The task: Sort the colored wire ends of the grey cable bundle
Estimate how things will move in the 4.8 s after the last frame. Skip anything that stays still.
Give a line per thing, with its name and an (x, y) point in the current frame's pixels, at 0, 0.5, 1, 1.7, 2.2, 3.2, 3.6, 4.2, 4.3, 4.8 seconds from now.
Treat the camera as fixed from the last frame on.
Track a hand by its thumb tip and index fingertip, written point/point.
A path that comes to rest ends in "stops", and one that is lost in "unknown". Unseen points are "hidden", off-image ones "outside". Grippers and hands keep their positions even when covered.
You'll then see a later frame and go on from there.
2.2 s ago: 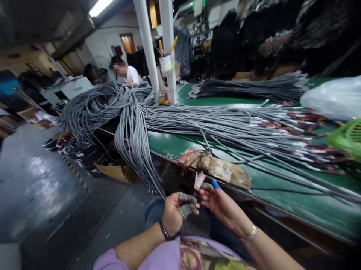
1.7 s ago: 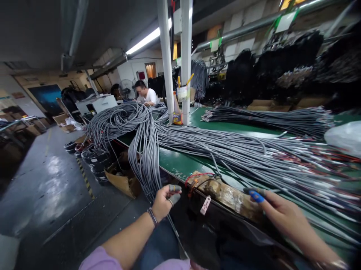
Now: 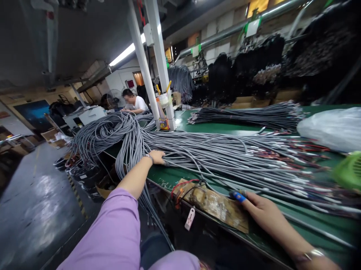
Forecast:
grey cable bundle with colored wire ends: (172, 163) (182, 168) (182, 171) (193, 173) (193, 172) (210, 176) (212, 174) (63, 226) (52, 261) (135, 224)
left hand: (166, 165)/(163, 160) (177, 173)/(177, 154) (166, 172)/(172, 163) (181, 176)/(181, 170) (179, 173)/(181, 169) (204, 183)/(207, 178) (216, 182)/(211, 173) (62, 211)/(65, 212) (56, 245)/(62, 241) (153, 252)/(155, 246)
right hand: (234, 195)/(234, 202) (234, 195)/(233, 203) (232, 195)/(235, 204) (234, 195)/(234, 203) (234, 196)/(234, 204) (235, 196)/(234, 201) (244, 193)/(243, 197) (242, 194)/(241, 197) (240, 194)/(240, 195) (237, 193)/(236, 195)

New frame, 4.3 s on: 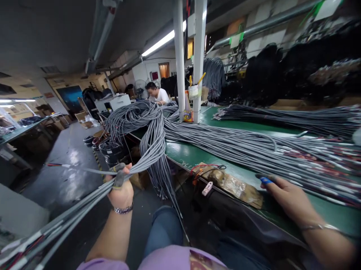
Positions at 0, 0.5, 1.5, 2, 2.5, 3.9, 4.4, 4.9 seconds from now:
grey cable bundle with colored wire ends: (120, 178) (162, 183) (152, 204) (146, 215) (135, 213) (157, 214) (135, 207) (131, 210)
left hand: (122, 170)/(123, 171) (176, 201)/(176, 201) (171, 214)/(171, 205) unknown
right hand: (263, 180)/(262, 183) (259, 181)/(258, 183) (175, 195)/(169, 198) (156, 210)/(151, 209) (185, 191)/(181, 191) (202, 198)/(200, 205) (198, 224)/(193, 225) (204, 221)/(200, 232)

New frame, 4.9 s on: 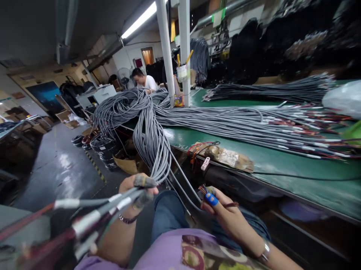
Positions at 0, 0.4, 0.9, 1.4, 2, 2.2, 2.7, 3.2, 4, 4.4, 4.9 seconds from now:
grey cable bundle with colored wire ends: (135, 195) (176, 176) (180, 177) (181, 173) (182, 175) (182, 176) (186, 177) (179, 170) (179, 173) stops
left hand: (149, 193)/(153, 182) (193, 185)/(193, 188) (197, 188)/(197, 187) (198, 185)/(197, 188) (198, 186)/(194, 193) (199, 187)/(196, 193) (204, 187)/(200, 189) (194, 175)/(193, 184) (193, 177)/(193, 188) (194, 176)/(192, 187) (196, 179)/(193, 190)
right hand: (207, 192)/(205, 202) (200, 176)/(199, 184) (193, 162)/(194, 174) (197, 178)/(187, 177) (198, 177)/(198, 182) (196, 178)/(201, 184) (195, 178)/(200, 184) (197, 178)/(200, 184) (195, 174)/(196, 181) (199, 175)/(199, 180) (195, 173)/(197, 181)

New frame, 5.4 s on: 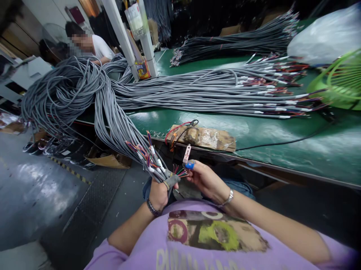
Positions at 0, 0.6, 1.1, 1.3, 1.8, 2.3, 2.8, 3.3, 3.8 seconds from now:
grey cable bundle with colored wire ends: (160, 171) (166, 162) (169, 161) (168, 162) (169, 164) (167, 165) stops
left hand: (177, 174)/(177, 186) (188, 169)/(184, 178) (189, 170)/(185, 179) (188, 169)/(184, 180) (191, 172)/(183, 181) (188, 168)/(187, 183) (188, 168)/(186, 181) (186, 173)/(185, 186) (186, 167)/(185, 181)
right hand: (186, 163)/(188, 167) (192, 146)/(186, 158) (189, 144)/(182, 152) (189, 144)/(182, 152) (194, 142)/(183, 154) (193, 145)/(184, 155) (189, 143)/(183, 151) (193, 143)/(181, 152) (190, 146)/(184, 153)

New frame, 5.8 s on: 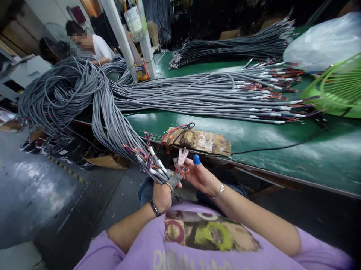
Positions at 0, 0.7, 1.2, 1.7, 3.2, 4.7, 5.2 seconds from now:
grey cable bundle with colored wire ends: (160, 173) (161, 173) (157, 174) (158, 173) (162, 165) (160, 167) (160, 168)
right hand: (193, 156)/(180, 164) (179, 172)/(182, 175) (179, 174)/(183, 177) (176, 171)/(180, 175) (186, 149)/(181, 156) (186, 151)/(180, 158) (187, 149)/(179, 157)

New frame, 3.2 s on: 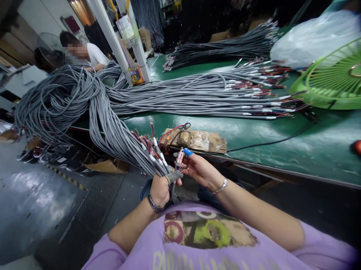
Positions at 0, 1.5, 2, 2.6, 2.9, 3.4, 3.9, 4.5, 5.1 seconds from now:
grey cable bundle with colored wire ends: (161, 167) (158, 169) (158, 169) (157, 171) (158, 170) (158, 173) (161, 175) (158, 175) (157, 175)
left hand: (181, 172)/(179, 179) (177, 171)/(177, 182) (177, 171)/(177, 183) (176, 171)/(177, 182) (177, 169)/(179, 181) (177, 173)/(179, 183) (180, 177)/(181, 186) (176, 173)/(178, 182) (175, 173)/(177, 182)
right hand: (183, 149)/(179, 157) (182, 152)/(178, 159) (184, 149)/(177, 158) (182, 151)/(178, 159) (183, 150)/(176, 157) (186, 155)/(178, 165) (178, 176)/(181, 178) (181, 167)/(181, 172) (177, 170)/(183, 176)

